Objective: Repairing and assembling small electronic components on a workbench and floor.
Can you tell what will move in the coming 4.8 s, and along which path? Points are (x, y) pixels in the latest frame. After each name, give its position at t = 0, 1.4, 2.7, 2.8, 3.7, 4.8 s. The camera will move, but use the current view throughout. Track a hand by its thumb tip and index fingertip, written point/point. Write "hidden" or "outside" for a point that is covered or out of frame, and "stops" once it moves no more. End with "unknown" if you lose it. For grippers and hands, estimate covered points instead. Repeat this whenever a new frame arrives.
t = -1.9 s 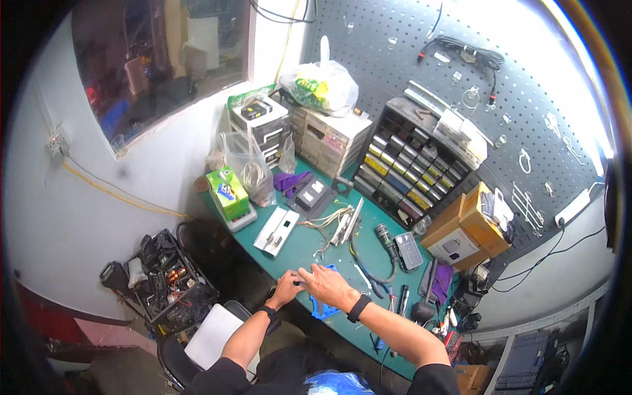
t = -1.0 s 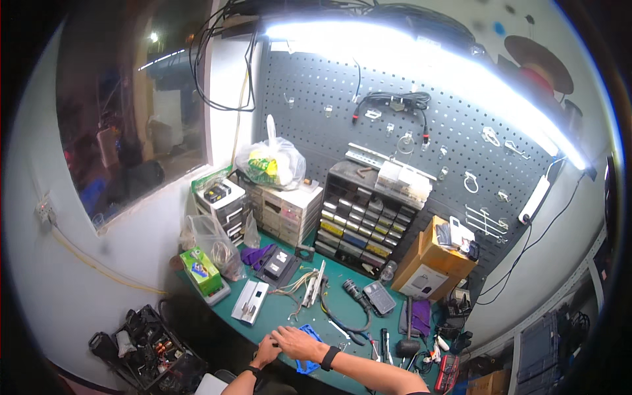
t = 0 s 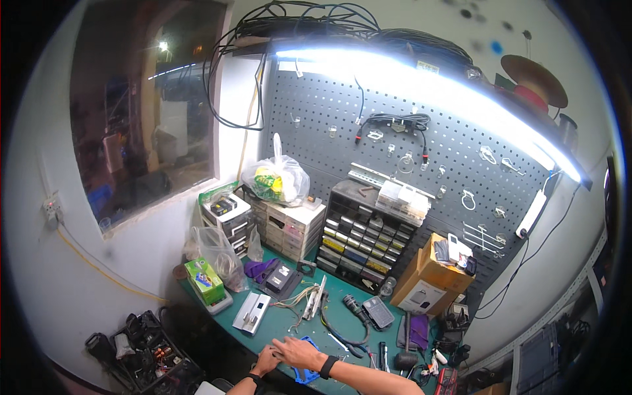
right hand: (280, 355)/(278, 344) (288, 353)/(284, 344) (292, 348)/(288, 338) (293, 348)/(289, 338) (290, 345)/(292, 336) (294, 350)/(295, 339)

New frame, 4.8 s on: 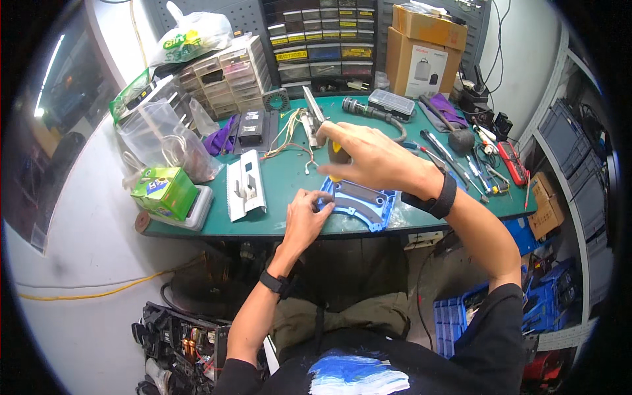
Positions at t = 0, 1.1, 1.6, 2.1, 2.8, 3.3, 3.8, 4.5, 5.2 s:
yellow and black screwdriver: (336, 174) (398, 188) (397, 188) (392, 187) (385, 199) (382, 196) (381, 193) (380, 195) (385, 194)
left hand: (331, 206)/(329, 199) (346, 198)/(345, 192) (366, 217)/(367, 212) (366, 215)/(366, 210) (365, 218)/(364, 213) (368, 220)/(368, 215) stops
right hand: (339, 168)/(327, 145) (408, 183)/(410, 162) (407, 182)/(410, 163) (393, 179)/(404, 158) (381, 196)/(389, 180) (390, 191)/(395, 168) (390, 196)/(394, 173) (383, 184)/(390, 164) (398, 186)/(396, 165)

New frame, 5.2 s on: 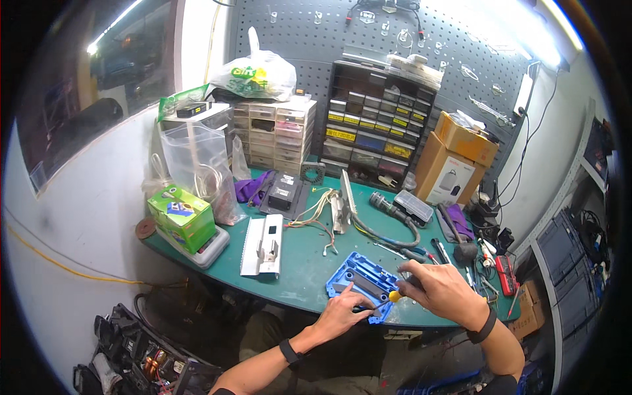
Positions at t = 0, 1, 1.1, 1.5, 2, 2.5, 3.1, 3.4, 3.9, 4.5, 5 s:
yellow and black screwdriver: (397, 295) (398, 296) (398, 297) (397, 296) (395, 295) (399, 296) (398, 295) (397, 295) (407, 297) (440, 288) (442, 278)
left hand: (369, 312)/(372, 306) (371, 311)/(372, 305) (371, 311)/(372, 305) (370, 311)/(372, 305) (371, 310)/(373, 306) (372, 311)/(373, 306) (372, 311)/(374, 306) (371, 311)/(373, 306) (372, 311)/(372, 307) (378, 293)/(376, 288) (388, 247)/(385, 239)
right hand: (409, 291)/(413, 273) (408, 292)/(412, 271) (407, 296)/(411, 275) (405, 296)/(409, 276) (407, 294)/(407, 273) (410, 293)/(414, 271) (406, 294)/(414, 271) (404, 298)/(410, 274) (419, 299)/(420, 280) (454, 289)/(461, 278) (454, 279)/(462, 269)

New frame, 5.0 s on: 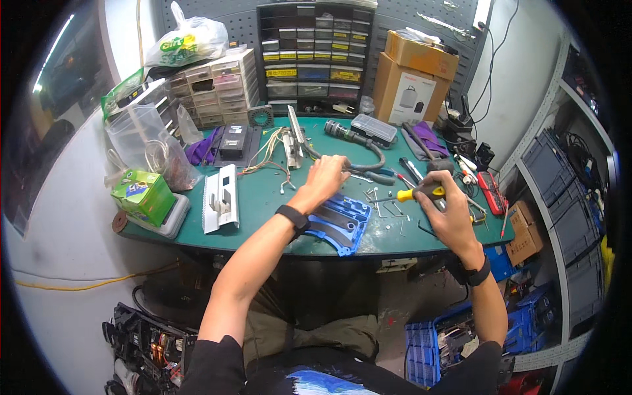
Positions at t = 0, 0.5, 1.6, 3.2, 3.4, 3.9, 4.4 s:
yellow and black screwdriver: (407, 196) (343, 185) (325, 183) (327, 186) (327, 185) (328, 185) (329, 176)
curved gray metal strip: (328, 231) (328, 231) (327, 228) (277, 214) stops
left hand: (348, 173)/(345, 165) (308, 217)/(306, 208) (306, 234)/(307, 227) (263, 224)/(262, 218) (265, 224)/(263, 219) (265, 218)/(261, 206) (320, 215)/(319, 203)
right hand: (421, 195)/(428, 183) (353, 178)/(358, 160) (329, 175)/(335, 158) (335, 177)/(339, 161) (335, 176)/(339, 160) (331, 176)/(339, 160) (327, 160)/(339, 142)

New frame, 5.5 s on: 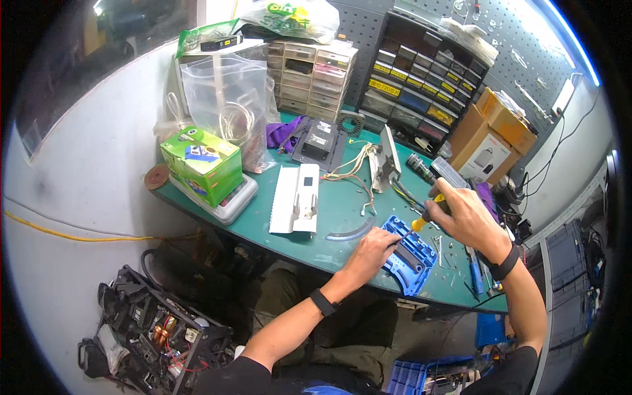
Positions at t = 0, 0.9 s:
right hand: (427, 206)/(441, 201) (425, 227)/(429, 212)

